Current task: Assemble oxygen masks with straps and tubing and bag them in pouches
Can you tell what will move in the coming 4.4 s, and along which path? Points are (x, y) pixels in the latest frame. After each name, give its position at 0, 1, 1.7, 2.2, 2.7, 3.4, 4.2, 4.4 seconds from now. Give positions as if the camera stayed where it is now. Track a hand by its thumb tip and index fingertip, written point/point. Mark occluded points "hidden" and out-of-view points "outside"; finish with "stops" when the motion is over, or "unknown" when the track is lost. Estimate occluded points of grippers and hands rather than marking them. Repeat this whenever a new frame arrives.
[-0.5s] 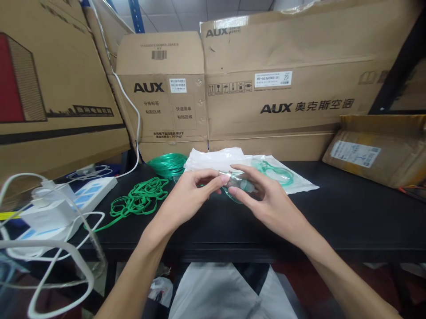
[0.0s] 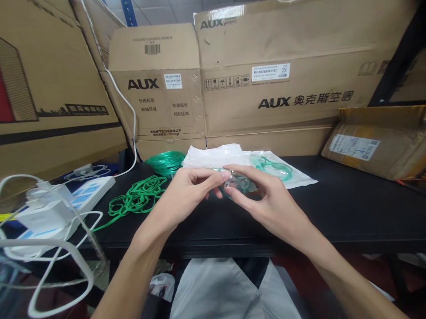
left hand: (231, 174)/(224, 196) (230, 174)/(232, 178) (232, 178)/(237, 174) (231, 176)/(231, 178) (233, 177)/(229, 178) (233, 180)/(231, 183) stops
right hand: (230, 188)/(222, 171) (244, 164)/(227, 165) (236, 182)/(238, 177) (237, 177)/(237, 175) (235, 179)/(235, 177) (237, 186)/(234, 179) (241, 186)/(236, 175) (238, 181)/(237, 173)

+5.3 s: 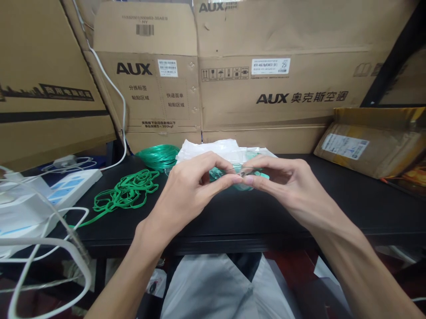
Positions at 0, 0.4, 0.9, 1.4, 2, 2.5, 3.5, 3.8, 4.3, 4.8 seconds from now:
clear oxygen mask with metal nose clip: (242, 177) (246, 177) (248, 181) (243, 182) (243, 183) (239, 181) (228, 196) (225, 198) (225, 198) (235, 195)
green elastic strap: hidden hidden hidden hidden hidden hidden hidden (142, 180) (129, 153) (182, 145)
left hand: (240, 180)/(230, 179) (246, 186)/(237, 181) (250, 191)/(244, 181) (241, 184)/(240, 183) (240, 182)/(242, 186) (239, 180)/(238, 183) (192, 171)/(191, 177) (151, 179)/(149, 175) (124, 141)/(127, 139) (190, 142)/(190, 139)
right hand: (244, 182)/(240, 177) (253, 184)/(250, 177) (259, 178)/(259, 177) (245, 190)/(248, 185) (244, 187)/(248, 186) (241, 181)/(243, 185) (230, 201)/(223, 185) (229, 205)/(222, 189) (230, 206)/(221, 190) (241, 202)/(231, 187)

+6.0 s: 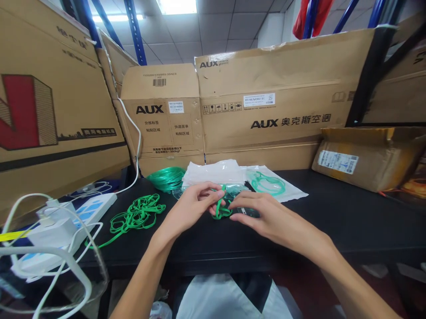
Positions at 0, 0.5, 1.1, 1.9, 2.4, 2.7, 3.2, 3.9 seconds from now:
clear oxygen mask with metal nose clip: (246, 209) (245, 211) (246, 209) (246, 186) (244, 188) (244, 188) (241, 190) (237, 194)
green elastic strap: (221, 208) (220, 203) (233, 207) (234, 208) stops
left hand: (227, 194)/(226, 195) (216, 184)/(214, 185) (235, 209)/(238, 212) (232, 197)/(232, 201) (232, 197)/(234, 201) (232, 197)/(235, 201) (232, 197)/(234, 202) (233, 196)/(231, 209)
right hand: (233, 218)/(224, 212) (228, 219)/(227, 221) (236, 207)/(237, 212) (249, 185)/(247, 182) (246, 187)/(244, 184) (247, 185)/(243, 183) (242, 189)/(239, 186) (237, 200)/(234, 199)

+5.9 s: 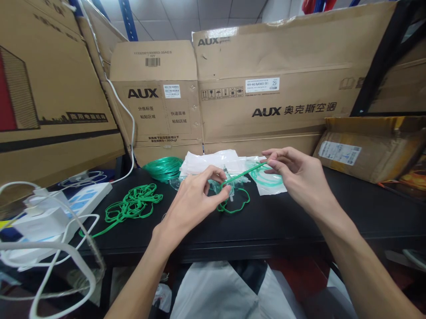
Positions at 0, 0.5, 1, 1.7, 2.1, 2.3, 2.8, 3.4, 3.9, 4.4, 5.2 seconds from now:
clear oxygen mask with metal nose clip: (224, 185) (239, 185) (249, 198) (250, 211) (249, 211) (244, 188) (237, 178) (235, 182) (236, 182) (236, 185) (239, 190)
green elastic strap: (236, 193) (233, 207) (232, 209) (257, 248) (261, 251) (241, 234) (228, 219) (218, 209) (218, 210) (220, 209) (221, 195)
left hand: (228, 188)/(225, 182) (236, 185)/(230, 177) (233, 190)/(234, 200) (229, 211)/(239, 212) (239, 213)/(241, 215) (229, 189)/(224, 195) (224, 179)/(226, 180) (219, 178)/(219, 178) (225, 180)/(225, 181) (229, 181)/(227, 180) (235, 186)/(235, 178)
right hand: (266, 160)/(269, 165) (239, 184)/(236, 168) (239, 194)/(245, 197) (245, 213)/(244, 211) (247, 214)/(244, 211) (246, 192)/(242, 186) (242, 183)/(241, 169) (240, 188)/(242, 175) (239, 189)/(241, 175) (244, 173)/(241, 180) (239, 178)/(237, 180)

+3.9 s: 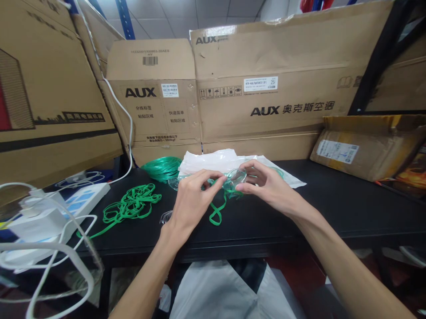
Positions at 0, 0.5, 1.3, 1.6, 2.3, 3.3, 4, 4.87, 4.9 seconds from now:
clear oxygen mask with metal nose clip: (235, 182) (235, 184) (238, 190) (236, 192) (224, 185) (226, 178) (237, 185) (240, 177) (239, 176)
green elastic strap: (218, 209) (219, 208) (220, 195) (220, 190) (227, 178) (218, 195) (230, 195) (227, 203) (226, 204)
left hand: (224, 179)/(224, 180) (228, 180)/(227, 180) (234, 185)/(234, 177) (239, 186)/(234, 179) (227, 184)/(224, 178) (224, 170)/(222, 172) (224, 178)/(219, 154) (227, 185)/(234, 181) (227, 185)/(234, 180)
right hand: (238, 188)/(240, 174) (243, 172)/(240, 179) (238, 178)/(236, 179) (236, 179)/(235, 181) (257, 164)/(256, 166) (230, 178)/(231, 172) (230, 184)/(230, 172) (227, 180)/(229, 165) (226, 178)/(229, 163)

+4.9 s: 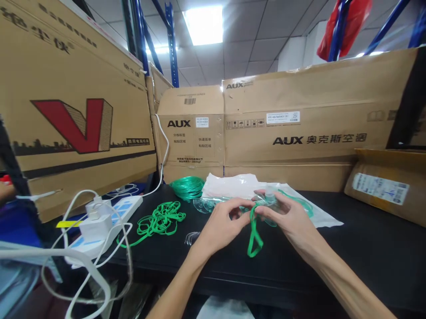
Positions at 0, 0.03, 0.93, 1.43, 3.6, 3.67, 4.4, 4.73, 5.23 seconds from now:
clear oxygen mask with metal nose clip: (268, 206) (267, 205) (272, 209) (273, 209) (277, 206) (278, 206) (385, 186) (330, 261) (309, 276)
green elastic strap: (254, 232) (254, 233) (271, 252) (271, 253) (272, 251) (272, 251) (353, 231) (341, 264) outside
coil of green oxygen tubing: hidden hidden (191, 182) (189, 182) (201, 82) (204, 74) (253, 241) (251, 244) (251, 244)
left hand: (255, 213)/(261, 209) (255, 213)/(262, 208) (199, 176)/(194, 176) (193, 176)/(188, 176) (185, 57)/(190, 65) (188, 56)/(192, 63) (253, 262)/(263, 247) (237, 219)/(248, 218) (226, 225)/(233, 226)
right hand: (255, 208)/(256, 192) (254, 206)/(256, 190) (263, 214)/(264, 206) (262, 213)/(263, 206) (265, 209)/(265, 205) (266, 208)/(265, 204) (349, 185)/(351, 187) (318, 274)/(310, 261) (295, 288)/(284, 266)

